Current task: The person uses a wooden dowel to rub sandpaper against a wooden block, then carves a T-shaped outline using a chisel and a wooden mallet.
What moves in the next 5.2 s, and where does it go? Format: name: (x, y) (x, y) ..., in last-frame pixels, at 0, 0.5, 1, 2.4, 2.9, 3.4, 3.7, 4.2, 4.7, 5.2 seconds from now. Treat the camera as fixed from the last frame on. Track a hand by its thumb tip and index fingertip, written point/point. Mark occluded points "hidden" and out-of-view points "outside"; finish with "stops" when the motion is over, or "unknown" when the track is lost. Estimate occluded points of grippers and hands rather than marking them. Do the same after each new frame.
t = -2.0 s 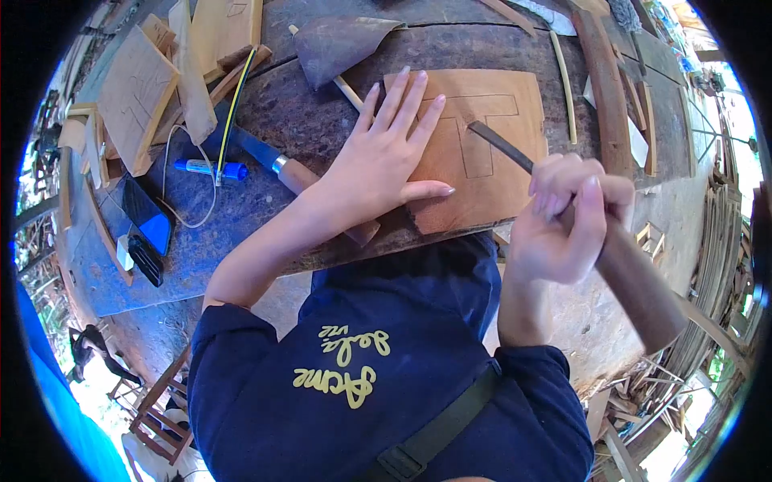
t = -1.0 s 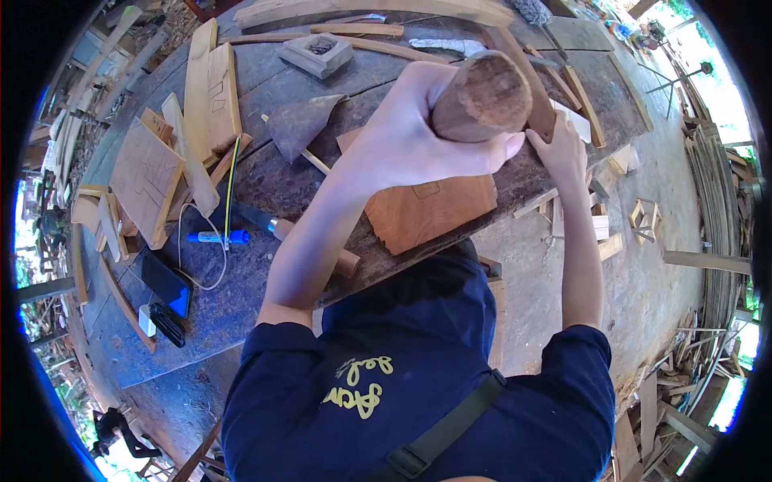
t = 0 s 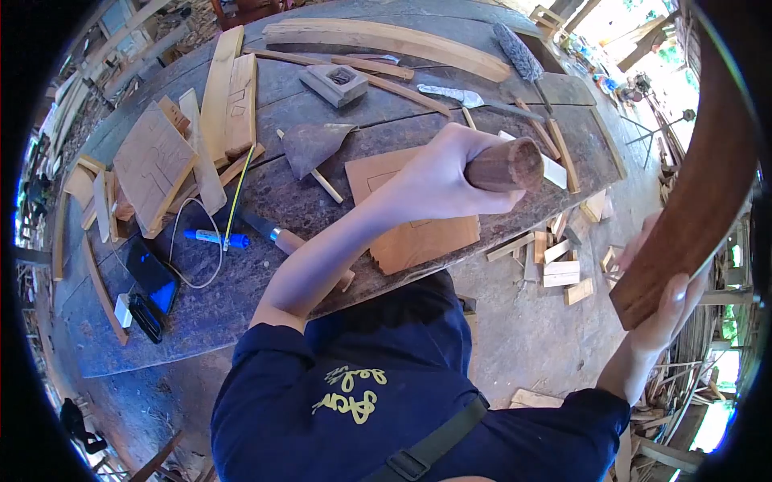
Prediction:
wood-handled narrow chisel: (497, 167) (488, 148) (494, 152) (509, 173) (484, 134) (473, 123) (485, 141) (442, 156) (475, 177) (498, 186)
long curved dark wooden mallet stick: (712, 169) (609, 136) (548, 103) (731, 129) (752, 226) (577, 138) (513, 182) (490, 155) stops
wooden block with T outline: (417, 224) (417, 224) (417, 224) (417, 224) (417, 224) (417, 224) (417, 224) (417, 224) (409, 191) (409, 191)
left hand: (523, 197)/(501, 191) (516, 182)/(498, 177) (512, 184)/(503, 176) (502, 206)/(516, 181) (498, 168)/(491, 163) (495, 158)/(474, 153) (490, 180)/(473, 176) (401, 192)/(419, 142) (384, 201)/(387, 136) unknown
right hand: (678, 276)/(683, 195) (613, 269)/(634, 190) (591, 253)/(605, 165) (638, 250)/(681, 189) (660, 252)/(695, 205) (562, 202)/(592, 173) (513, 172)/(544, 138) (530, 133)/(516, 171) (586, 155)/(551, 189) (576, 168)/(558, 172)

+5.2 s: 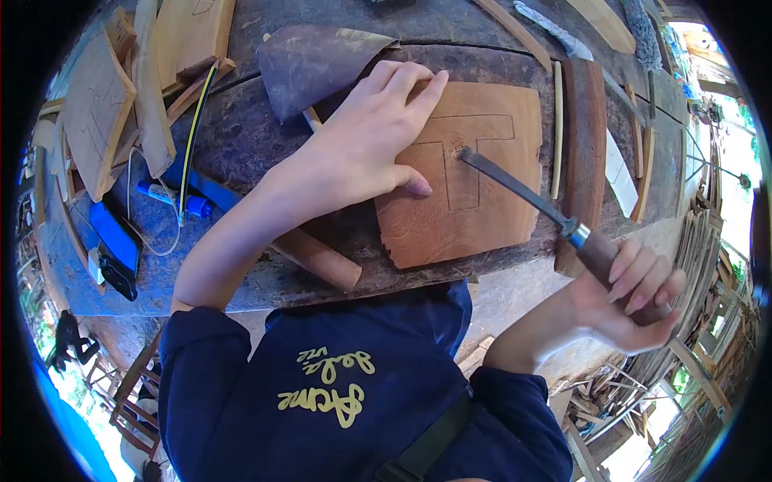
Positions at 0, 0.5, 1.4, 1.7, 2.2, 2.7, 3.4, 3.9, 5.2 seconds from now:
wood-handled narrow chisel: (589, 245) (584, 253) (555, 278) (561, 294) (622, 310) (593, 299) (559, 293) (500, 309) (485, 306)
wooden block with T outline: (460, 173) (460, 171) (472, 178) (473, 178) (471, 171) (472, 169) (472, 164) (471, 164) (473, 154)
right hand: (681, 317)/(663, 297) (663, 384)/(665, 332) (613, 423)/(609, 388) (645, 383)/(627, 362) (644, 432)/(649, 416) (604, 401)/(628, 380) (577, 397)/(609, 374) (466, 389)/(493, 392) (453, 364)/(465, 381)

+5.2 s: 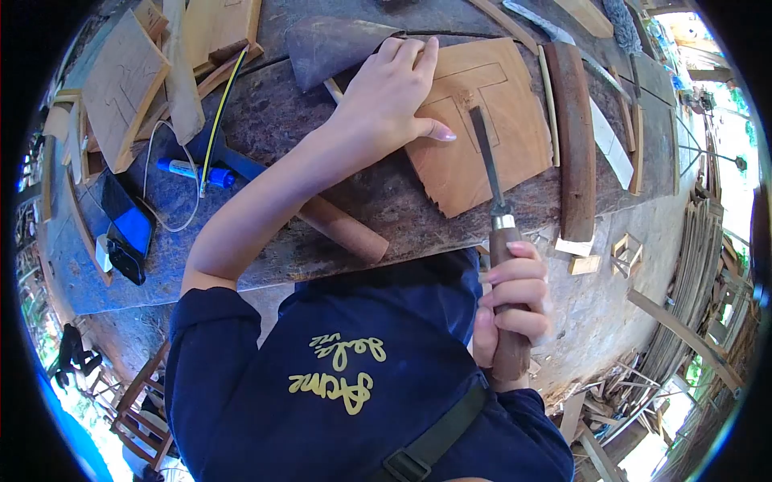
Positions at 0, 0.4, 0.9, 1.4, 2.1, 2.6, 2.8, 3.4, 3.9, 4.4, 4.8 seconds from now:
wood-handled narrow chisel: (504, 239) (509, 228) (523, 229) (509, 215) (485, 210) (480, 205) (474, 208) (488, 196) (547, 180) (526, 196) (525, 182)
wooden block with T outline: (476, 123) (486, 115) (486, 112) (483, 111) (486, 105) (484, 100) (484, 98) (482, 93) hidden hidden hidden
left hand: (447, 135)/(433, 39) (450, 139)/(431, 48) (449, 143)/(429, 53) (449, 144)/(428, 53) (451, 134)/(439, 54) unknown
right hand: (480, 305)/(495, 320) (487, 289)/(501, 305) (510, 296)/(531, 308) (488, 284)/(507, 302) (432, 291)/(453, 293) (437, 272)/(452, 287) (428, 275)/(442, 289) (428, 283)/(459, 272) (570, 231)/(595, 236) (524, 249)/(551, 261) (528, 235)/(554, 244)

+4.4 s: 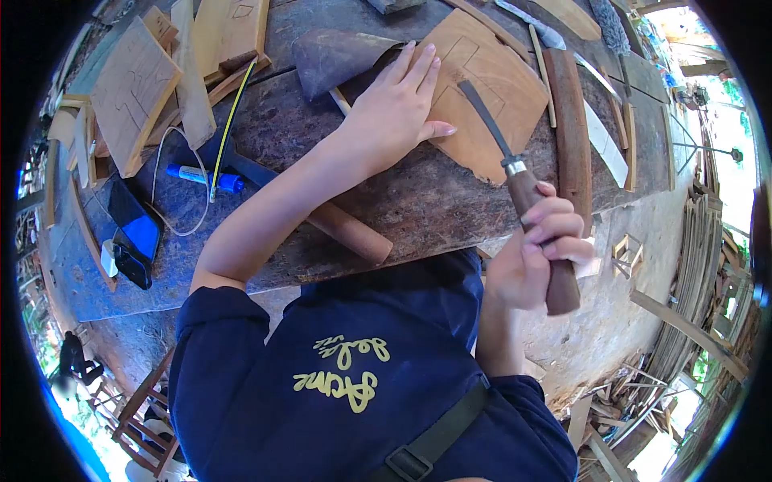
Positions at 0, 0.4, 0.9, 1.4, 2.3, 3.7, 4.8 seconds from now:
wood-handled narrow chisel: (522, 189) (521, 178) (518, 161) (548, 222) (584, 254) (611, 221) (581, 241)
wooden block with T outline: hidden hidden hidden (477, 95) (475, 99) (501, 139) hidden
right hand: (523, 239)/(550, 249) (526, 227)/(551, 234) (527, 206)/(553, 204) (558, 271)/(576, 270) (652, 296)/(640, 282) (667, 245)/(664, 240) (634, 264)/(634, 273)

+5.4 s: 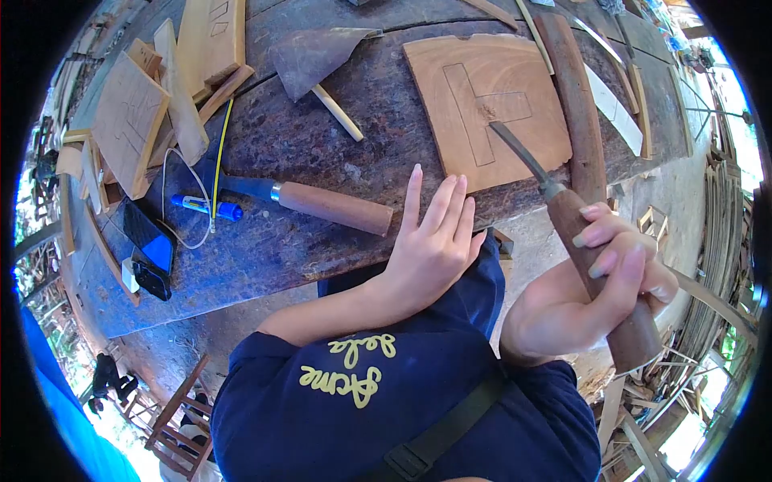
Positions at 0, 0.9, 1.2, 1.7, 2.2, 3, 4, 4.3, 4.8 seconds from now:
wood-handled narrow chisel: (569, 217) (586, 196) (580, 190) (584, 180) (577, 189) (679, 106) (663, 131) (664, 136) (671, 164)
long curved dark wooden mallet stick: (578, 102) (578, 102) (578, 102) (578, 102) (578, 102) (578, 102) (590, 170) (603, 163) hidden
left hand: (473, 239)/(466, 204) (471, 240)/(462, 203) (471, 240)/(461, 204) (472, 240)/(461, 205) (473, 240)/(461, 205) (715, 200)/(697, 158) (665, 199)/(651, 165) (666, 204)/(653, 169) (680, 211)/(662, 178)
right hand: (635, 249)/(634, 270) (671, 221)/(660, 245) (663, 215)/(652, 240) (658, 185)/(661, 212) (652, 207)/(653, 237) (574, 93)/(615, 62) (578, 190)/(605, 176) (597, 196)/(602, 184) (687, 317)/(717, 254)

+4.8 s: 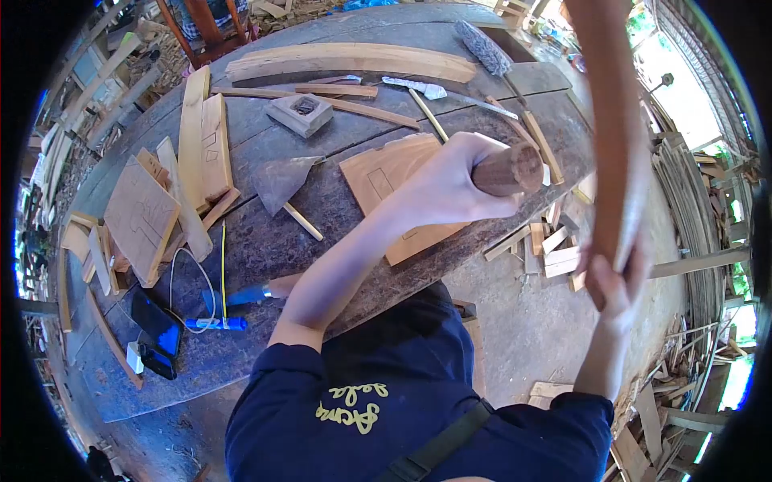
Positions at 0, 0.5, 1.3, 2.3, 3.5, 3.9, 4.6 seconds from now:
wood-handled narrow chisel: (502, 172) (509, 165) (502, 165) (502, 149) stops
long curved dark wooden mallet stick: (618, 139) (651, 127) (658, 114) (729, 263) (693, 127) (615, 133) (565, 133)
left hand: (523, 196)/(502, 185) (518, 197)/(509, 187) (513, 195)/(499, 187) (513, 188)/(495, 158) (516, 185)/(498, 158) (513, 194)/(491, 153) (511, 186)/(489, 149)
right hand: (595, 263)/(609, 206) (640, 296)/(676, 215) (651, 280)/(683, 220) (667, 272)/(694, 217) (654, 260)/(701, 207) (635, 265)/(669, 191) (599, 280)/(610, 195)

